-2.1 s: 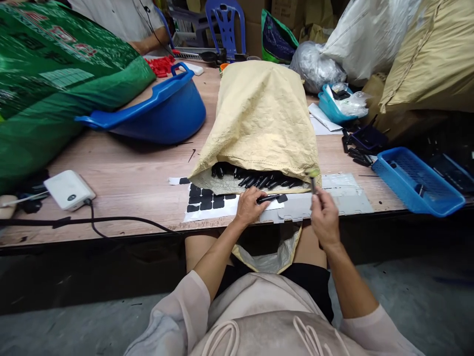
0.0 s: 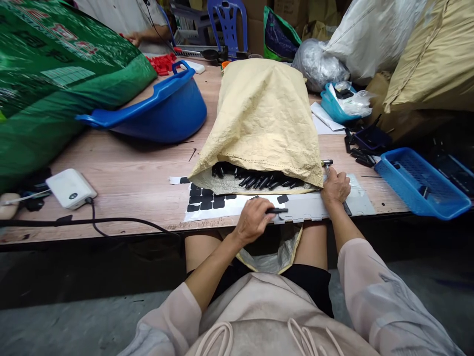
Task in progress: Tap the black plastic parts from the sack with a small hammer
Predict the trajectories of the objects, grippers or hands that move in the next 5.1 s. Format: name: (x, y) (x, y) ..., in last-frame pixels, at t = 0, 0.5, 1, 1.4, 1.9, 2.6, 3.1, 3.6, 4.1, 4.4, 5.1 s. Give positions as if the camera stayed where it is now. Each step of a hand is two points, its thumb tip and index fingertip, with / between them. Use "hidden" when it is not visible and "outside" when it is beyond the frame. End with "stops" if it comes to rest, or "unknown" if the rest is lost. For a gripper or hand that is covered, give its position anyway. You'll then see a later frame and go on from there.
small hammer: (337, 186) (336, 186) (336, 187) (336, 186) (336, 186) (336, 186) (335, 185) (306, 208) (282, 213) (287, 212) (340, 187)
black plastic part: hidden hidden (248, 184) (243, 184) (259, 192) (261, 194) (267, 197) stops
right hand: (330, 174)/(329, 169) (329, 174)/(328, 169) (329, 174)/(328, 169) (329, 174)/(328, 169) (330, 174)/(329, 169) (329, 175)/(328, 169) (332, 175)/(332, 167) (303, 205)/(299, 190) (281, 209)/(273, 195) (286, 208)/(278, 194) (331, 177)/(329, 169)

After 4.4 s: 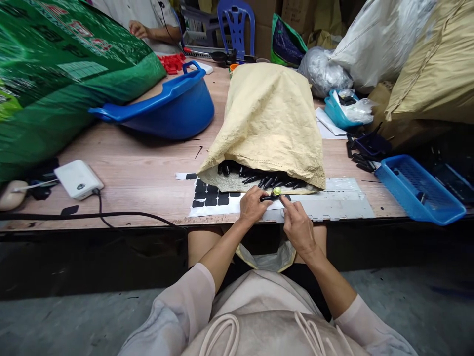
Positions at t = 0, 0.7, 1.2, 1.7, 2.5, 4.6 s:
small hammer: (290, 212) (341, 190) (343, 193) (343, 192) (337, 192) (338, 190)
right hand: (289, 208)/(282, 194) (333, 180)/(330, 172) (332, 181)/(333, 176) (331, 182)/(334, 176) (328, 182)/(328, 176) (329, 180)/(328, 176)

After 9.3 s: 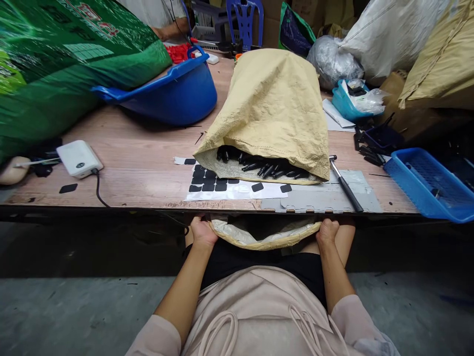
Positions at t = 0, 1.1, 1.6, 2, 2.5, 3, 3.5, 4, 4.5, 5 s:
woven sack with rolled rim: (264, 236) hidden hidden (271, 240) (272, 245) (270, 232) (269, 240) stops

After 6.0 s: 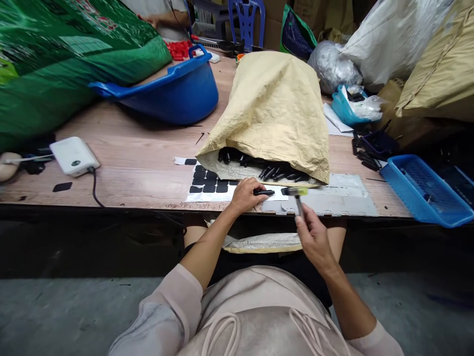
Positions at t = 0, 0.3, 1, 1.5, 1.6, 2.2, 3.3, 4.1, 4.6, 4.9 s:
small hammer: (302, 203) (285, 209) (294, 203) (316, 197) (316, 199) (317, 201) (317, 198) (307, 205) (289, 211) (296, 211)
black plastic part: hidden hidden hidden hidden hidden hidden (274, 186) (274, 193) stops
left hand: (266, 196)/(265, 192) (267, 197)/(265, 192) (267, 197)/(265, 194) (267, 194)/(263, 192) (268, 197)/(265, 195) (263, 233)/(263, 230) (271, 191)/(268, 188) (272, 198)/(272, 194) stops

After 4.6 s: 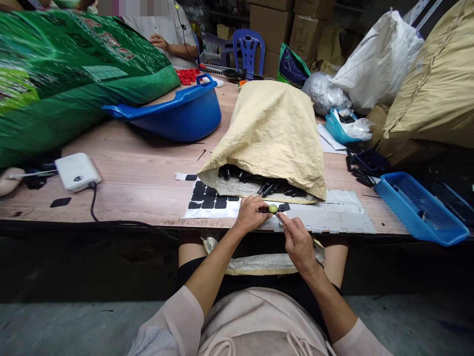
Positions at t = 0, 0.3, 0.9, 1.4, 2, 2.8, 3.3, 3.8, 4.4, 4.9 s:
small hammer: (288, 228) (295, 228) (347, 220) (345, 222) (345, 220) (345, 219) (334, 216) (285, 226) (320, 214) (343, 212)
black plastic part: (267, 210) (270, 210) (272, 209) (275, 244) hidden hidden hidden hidden hidden hidden
left hand: (271, 213)/(270, 210) (271, 214)/(270, 210) (271, 215)/(270, 210) (272, 240)/(274, 237) (264, 247)/(263, 244) (264, 208)/(266, 205) (268, 210)/(269, 207) (269, 211)/(270, 207) (269, 211)/(270, 206) (272, 212)/(273, 209)
right hand: (289, 225)/(280, 211) (293, 225)/(286, 210) (339, 209)/(338, 202) (335, 206)/(336, 201) (334, 206)/(336, 201) (333, 206)/(335, 200) (332, 211)/(328, 202) (283, 220)/(275, 207) (318, 207)/(316, 194) (334, 199)/(334, 192)

